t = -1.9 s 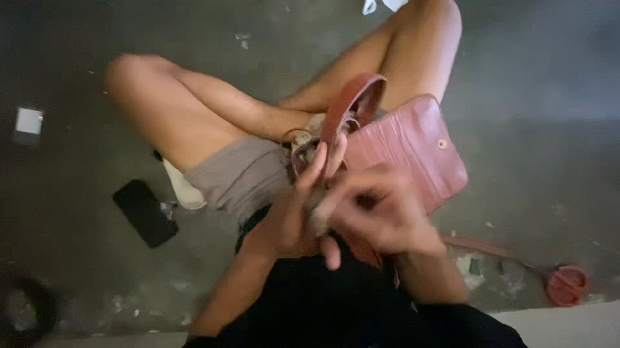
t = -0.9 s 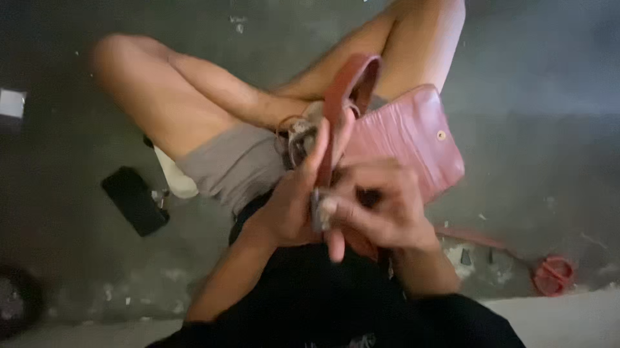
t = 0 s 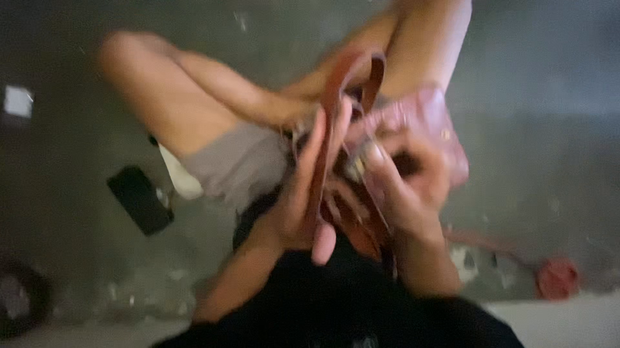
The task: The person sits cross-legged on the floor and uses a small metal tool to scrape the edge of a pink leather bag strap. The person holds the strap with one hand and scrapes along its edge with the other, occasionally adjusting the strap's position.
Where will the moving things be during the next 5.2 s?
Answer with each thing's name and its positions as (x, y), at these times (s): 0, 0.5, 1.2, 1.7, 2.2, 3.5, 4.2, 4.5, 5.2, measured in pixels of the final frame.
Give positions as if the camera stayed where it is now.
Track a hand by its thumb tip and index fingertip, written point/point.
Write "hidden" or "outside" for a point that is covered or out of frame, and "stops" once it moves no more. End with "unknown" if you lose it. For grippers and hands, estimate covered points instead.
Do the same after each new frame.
small metal razor blade: (359, 161) (331, 158) (321, 209) (319, 142) (371, 136) (315, 148) (325, 163) (322, 175) (331, 135)
reddish-pink leather bag strap: (326, 140) (337, 131) (334, 154) (324, 117) (327, 145) (328, 122) (328, 137) (331, 143) (321, 137)
left hand: (322, 245)/(315, 94) (319, 233)/(341, 114) (317, 247)/(326, 121) (320, 237)/(324, 121) (297, 257)/(316, 119) (307, 241)/(326, 121) (319, 254)/(318, 126) (317, 254)/(319, 128) (334, 218)/(311, 123)
right hand: (367, 145)/(370, 154) (337, 162)/(342, 185) (343, 170)/(346, 192) (333, 163)/(334, 168) (386, 126)/(386, 160) (333, 172)/(337, 194) (335, 149)/(353, 176) (330, 170)/(343, 191) (340, 124)/(360, 157)

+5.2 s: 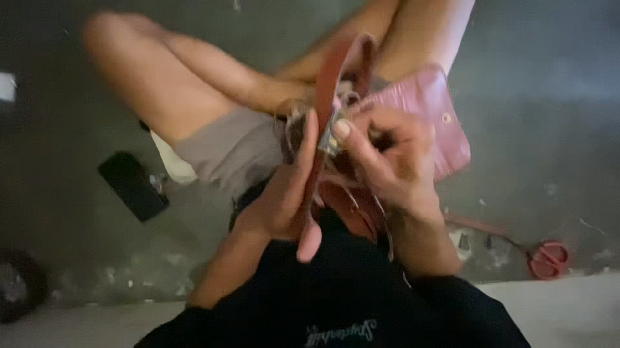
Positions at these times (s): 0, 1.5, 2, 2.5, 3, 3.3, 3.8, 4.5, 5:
small metal razor blade: (331, 133) (322, 212) (342, 139) (324, 195) (323, 212) (335, 157) (312, 231) (324, 164) (317, 213)
reddish-pink leather bag strap: (321, 135) (334, 162) (330, 151) (325, 163) (330, 168) (327, 159) (331, 178) (324, 139) (329, 169)
left hand: (334, 217)/(310, 120) (320, 262)/(323, 129) (336, 267)/(319, 144) (346, 245)/(312, 138) (318, 281)/(313, 147) (302, 272)/(321, 150) (308, 290)/(324, 158) (304, 252)/(325, 138) (307, 267)/(320, 147)
right hand: (340, 122)/(361, 156) (354, 171)/(349, 171) (350, 169)/(360, 167) (342, 167)/(348, 189) (329, 204)/(333, 214) (342, 152)/(358, 180) (318, 209)/(327, 218) (326, 171)/(342, 196) (324, 191)/(336, 211)

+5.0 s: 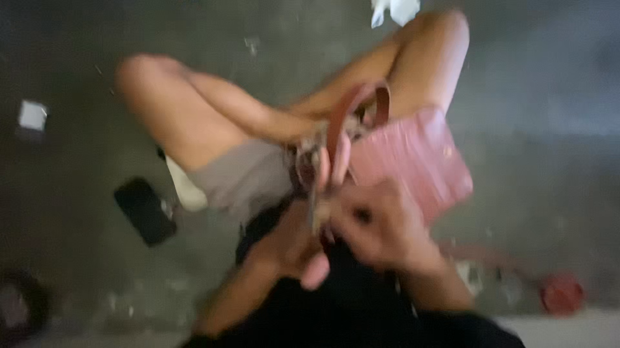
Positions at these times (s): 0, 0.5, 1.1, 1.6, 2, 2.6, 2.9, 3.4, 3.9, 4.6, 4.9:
small metal razor blade: (317, 213) (336, 162) (331, 175) (325, 206) (340, 200) (350, 174) (354, 174) (357, 148) (390, 187) (389, 161) (394, 161)
reddish-pink leather bag strap: (329, 169) (326, 164) (328, 152) (332, 166) (341, 178) (336, 176) (339, 174) (341, 170) (334, 186) (326, 175) (324, 170)
left hand: (307, 266)/(321, 148) (336, 257)/(324, 152) (348, 255)/(313, 141) (310, 278)/(326, 148) (341, 278)/(330, 163) (330, 259)/(328, 162) (323, 290)/(333, 165) (312, 287)/(332, 160) (302, 292)/(331, 157) (287, 292)/(315, 151) (283, 297)/(311, 150)
right hand: (324, 190)/(336, 211) (340, 170)/(350, 187) (335, 181)/(363, 202) (339, 178)/(346, 196) (359, 169)/(366, 194) (348, 164)/(381, 187) (356, 153)/(378, 172) (360, 150)/(373, 176) (389, 170)/(408, 187) (393, 152)/(398, 172) (402, 158)/(403, 175)

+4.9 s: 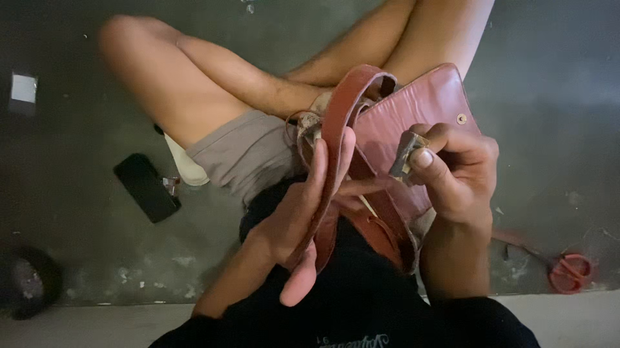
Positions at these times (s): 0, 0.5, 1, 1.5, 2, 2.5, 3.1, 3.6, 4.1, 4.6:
small metal razor blade: (407, 157) (323, 200) (326, 179) (328, 198) (327, 183) (401, 136) (334, 167) (326, 228) (414, 134) (329, 213)
reddish-pink leather bag strap: (331, 167) (326, 168) (325, 153) (327, 165) (324, 156) (327, 171) (330, 143) (323, 168) (327, 167) (334, 170)
left hand: (288, 300)/(317, 145) (314, 278)/(313, 142) (301, 285)/(308, 136) (308, 272)/(310, 133) (304, 284)/(309, 138) (316, 285)/(343, 146) (309, 285)/(334, 138) (333, 303)/(309, 135) (365, 298)/(329, 137) (357, 287)/(335, 135)
right hand: (416, 154)/(417, 172) (328, 188)/(341, 203) (335, 191)/(340, 207) (342, 173)/(362, 198) (338, 184)/(341, 204) (414, 127)/(412, 153) (341, 191)/(344, 208) (343, 178)/(362, 205) (424, 128)/(426, 157) (338, 204)/(343, 215)

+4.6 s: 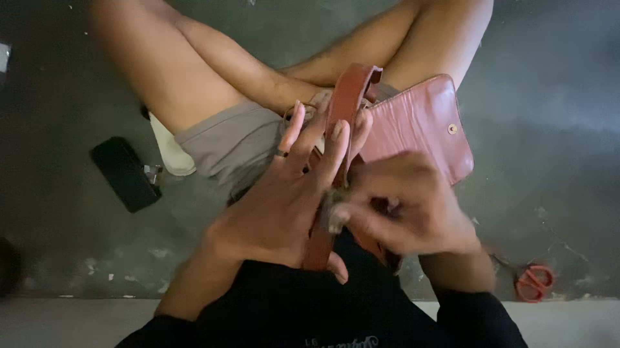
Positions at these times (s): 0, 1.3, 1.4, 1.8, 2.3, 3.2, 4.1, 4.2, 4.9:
small metal razor blade: (334, 211) (338, 209) (340, 207) (413, 183) (395, 168) (364, 138) (345, 182) (359, 149) (354, 144)
reddish-pink leather bag strap: (339, 169) (337, 172) (335, 175) (330, 175) (329, 175) (321, 155) (331, 165) (337, 173) (330, 165)
left hand: (353, 286)/(345, 135) (350, 295)/(344, 138) (349, 296)/(345, 140) (346, 300)/(341, 138) (345, 301)/(336, 139) (325, 301)/(312, 145) (321, 318)/(326, 146) (320, 317)/(331, 150) (308, 316)/(320, 139)
right hand: (345, 202)/(346, 214) (346, 209)/(349, 215) (350, 207)/(361, 212) (423, 178)/(423, 186) (397, 166)/(405, 142) (366, 111)/(362, 72) (356, 177)/(362, 155) (360, 156)/(371, 145) (354, 155)/(367, 156)

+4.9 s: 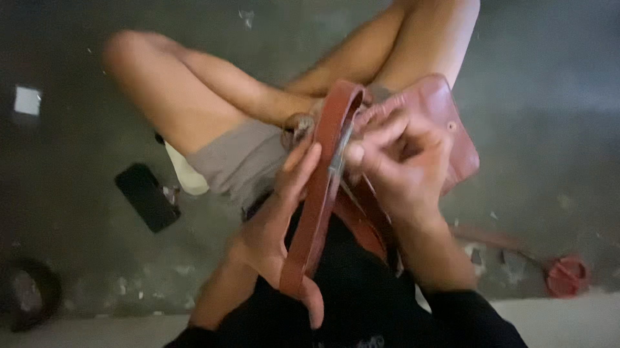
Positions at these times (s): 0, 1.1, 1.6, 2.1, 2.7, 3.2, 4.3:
small metal razor blade: (343, 153) (323, 204) (312, 207) (320, 169) (307, 175) (310, 194) (319, 165)
reddish-pink leather bag strap: (324, 174) (319, 180) (311, 168) (301, 165) (296, 150) (291, 161) (310, 147)
left hand: (314, 321)/(311, 150) (320, 317)/(313, 144) (319, 324)/(304, 151) (319, 317)/(297, 133) (312, 303)/(274, 123) (300, 296)/(266, 113) (257, 241)/(297, 121)
right hand: (343, 163)/(357, 162) (337, 183)/(345, 185) (323, 199)/(332, 198) (318, 187)/(333, 191) (317, 191)/(326, 196) (316, 171)/(330, 173) (326, 163)/(343, 162)

